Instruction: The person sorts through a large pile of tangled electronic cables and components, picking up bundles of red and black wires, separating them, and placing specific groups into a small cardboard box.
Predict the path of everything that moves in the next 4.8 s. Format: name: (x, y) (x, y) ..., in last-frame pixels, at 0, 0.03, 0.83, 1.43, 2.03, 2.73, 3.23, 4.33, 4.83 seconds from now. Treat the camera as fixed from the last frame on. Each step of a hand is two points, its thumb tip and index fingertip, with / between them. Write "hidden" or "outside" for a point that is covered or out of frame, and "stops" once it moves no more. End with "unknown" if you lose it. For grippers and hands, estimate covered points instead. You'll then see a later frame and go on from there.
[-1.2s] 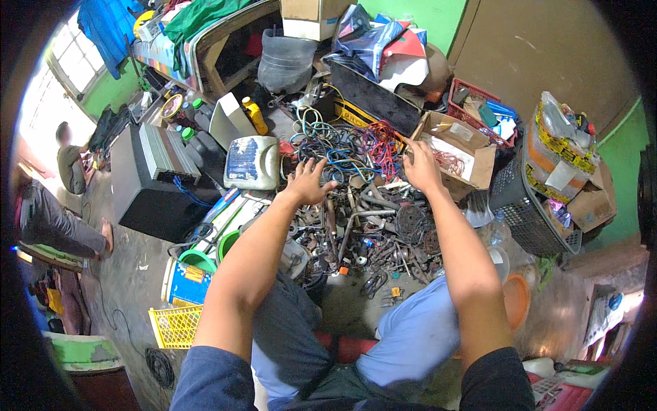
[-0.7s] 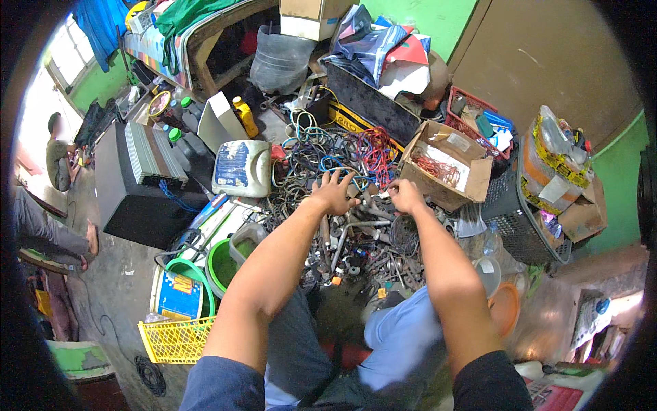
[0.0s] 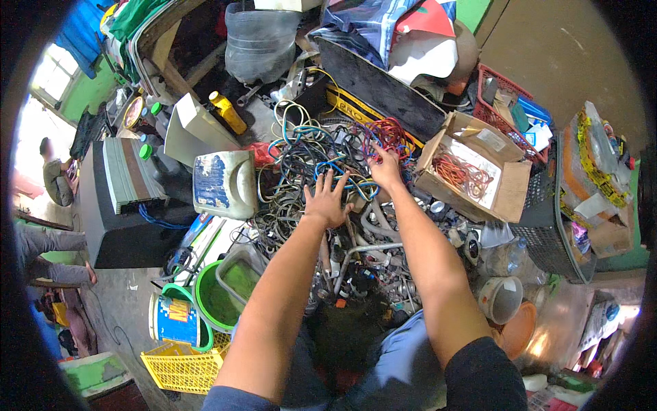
tangled red cable bundle: (387, 138) (386, 139) (380, 139) (358, 151) (294, 209) (241, 205) (257, 175) (288, 301) (291, 306)
left hand: (351, 207)/(347, 172) (351, 206)/(346, 172) (358, 197)/(345, 167) (348, 186)/(330, 163) (290, 196)/(256, 150) (176, 187)/(186, 181) (189, 184)/(200, 166) (287, 208)/(293, 211) (285, 213)/(278, 192)
right hand: (368, 161)/(373, 143) (367, 158)/(375, 140) (388, 142)/(394, 130) (368, 140)/(366, 137) (346, 230)/(317, 226) (486, 166)/(478, 152) (501, 149)/(498, 142) (338, 266)/(322, 252) (307, 284)/(303, 278)

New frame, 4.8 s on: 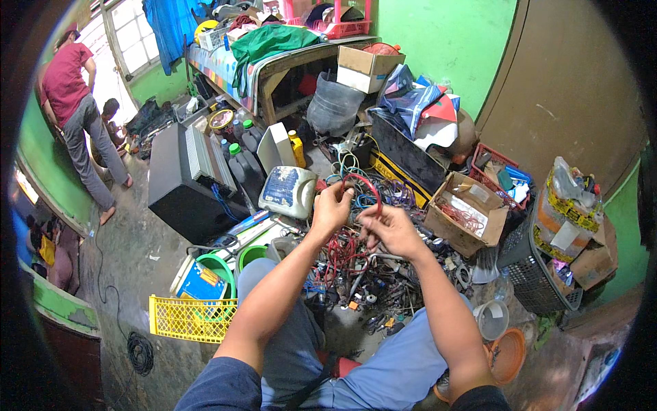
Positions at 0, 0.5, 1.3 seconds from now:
left hand: (354, 192)/(350, 185) (372, 197)/(375, 178) (373, 215)/(376, 190)
right hand: (364, 220)/(359, 222) (403, 190)/(390, 195) (380, 207)/(385, 209)

